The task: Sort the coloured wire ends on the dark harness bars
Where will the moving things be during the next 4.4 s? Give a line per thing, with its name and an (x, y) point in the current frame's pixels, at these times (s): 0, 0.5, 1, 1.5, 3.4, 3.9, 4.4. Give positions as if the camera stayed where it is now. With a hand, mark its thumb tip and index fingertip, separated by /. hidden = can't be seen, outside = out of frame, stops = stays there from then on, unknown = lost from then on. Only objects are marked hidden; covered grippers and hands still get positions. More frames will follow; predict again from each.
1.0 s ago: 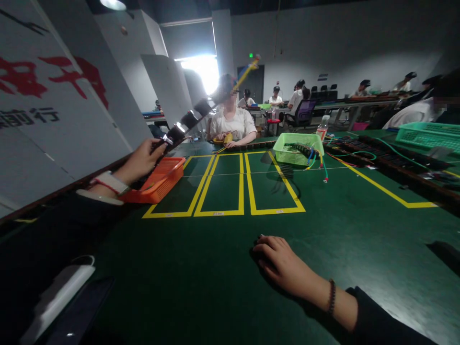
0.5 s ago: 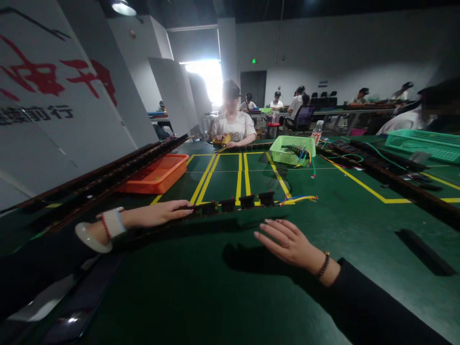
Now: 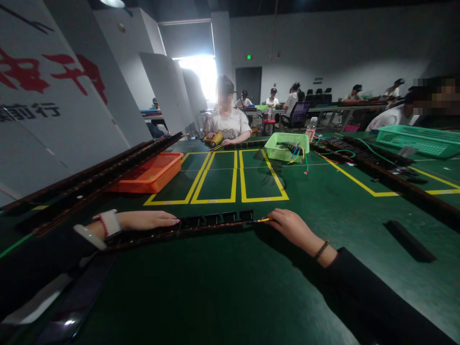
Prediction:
left hand: (178, 222)/(182, 231) (199, 205)/(204, 201) (278, 244)/(286, 263) (264, 228)/(274, 234) (256, 225)/(272, 234) (257, 226)/(271, 234) (257, 226)/(270, 229)
right hand: (268, 222)/(269, 222) (263, 224)/(266, 224) (260, 237)/(260, 236) (267, 228)/(262, 230) unknown

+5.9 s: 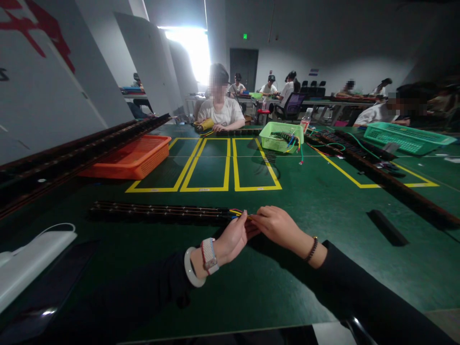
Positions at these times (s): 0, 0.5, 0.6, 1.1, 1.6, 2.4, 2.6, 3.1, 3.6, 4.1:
right hand: (256, 222)/(252, 221) (258, 219)/(255, 218) (259, 216)/(256, 216) (260, 213)/(257, 214) (263, 209)/(260, 210) (261, 208)/(262, 206) (264, 231)/(263, 219) (263, 230)/(257, 228) (261, 213)/(256, 212) (260, 245)/(251, 228)

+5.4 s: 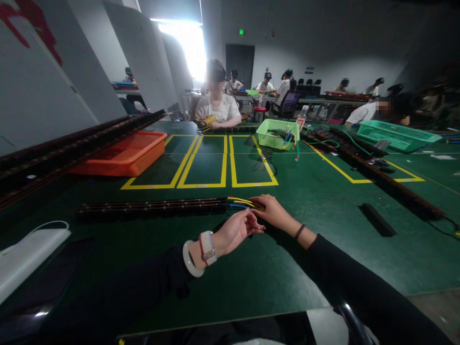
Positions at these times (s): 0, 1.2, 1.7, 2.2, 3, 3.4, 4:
right hand: (251, 210)/(249, 202) (253, 212)/(254, 211) (253, 210)/(254, 212) (252, 217)/(248, 214) (258, 228)/(260, 221) (259, 224)/(263, 224) (260, 212)/(264, 217)

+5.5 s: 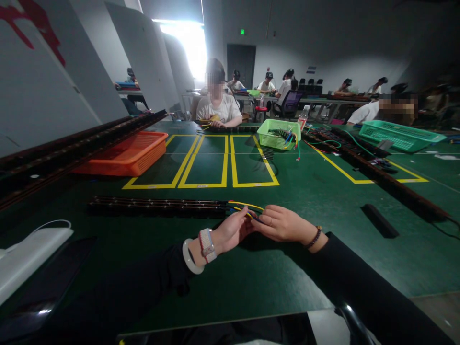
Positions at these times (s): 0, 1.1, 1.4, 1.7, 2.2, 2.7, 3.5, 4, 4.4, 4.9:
left hand: (249, 207)/(255, 214) (247, 207)/(251, 218) (247, 208)/(251, 216) (249, 208)/(259, 220) stops
right hand: (261, 230)/(252, 226) (263, 224)/(257, 208) (256, 232)/(247, 227) (261, 213)/(253, 208) (259, 216)/(258, 221) (253, 212)/(250, 205) (255, 208)/(253, 211) (255, 217)/(247, 210) (256, 216)/(254, 212) (260, 224)/(262, 223)

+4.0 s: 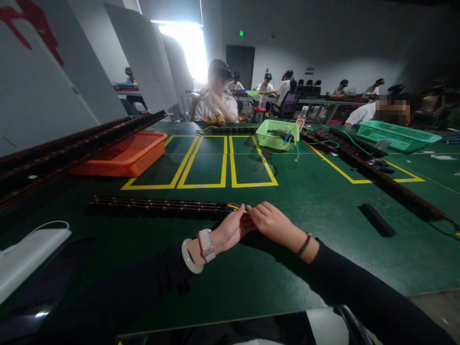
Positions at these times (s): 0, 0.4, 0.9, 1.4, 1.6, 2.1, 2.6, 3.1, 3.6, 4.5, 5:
right hand: (254, 217)/(246, 210) (255, 216)/(253, 212) (259, 224)/(261, 223) (262, 207)/(262, 210) (261, 204)/(262, 206) (261, 202)/(261, 202) (259, 238)/(255, 227) (261, 218)/(257, 217) (259, 209)/(253, 207) (260, 219)/(252, 217) (260, 214)/(252, 215)

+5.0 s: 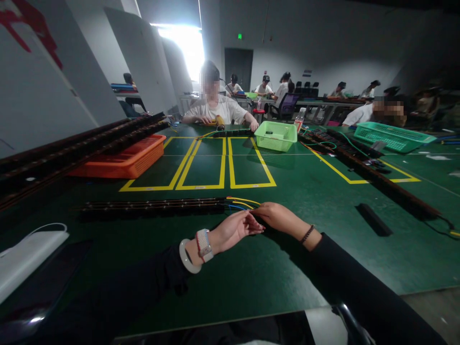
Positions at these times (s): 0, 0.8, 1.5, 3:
left hand: (250, 212)/(253, 220) (253, 213)/(257, 221) (250, 209)/(258, 211) (248, 208)/(256, 208)
right hand: (259, 214)/(251, 216) (252, 212)/(250, 208) (250, 208)/(250, 211) (253, 223)/(256, 219)

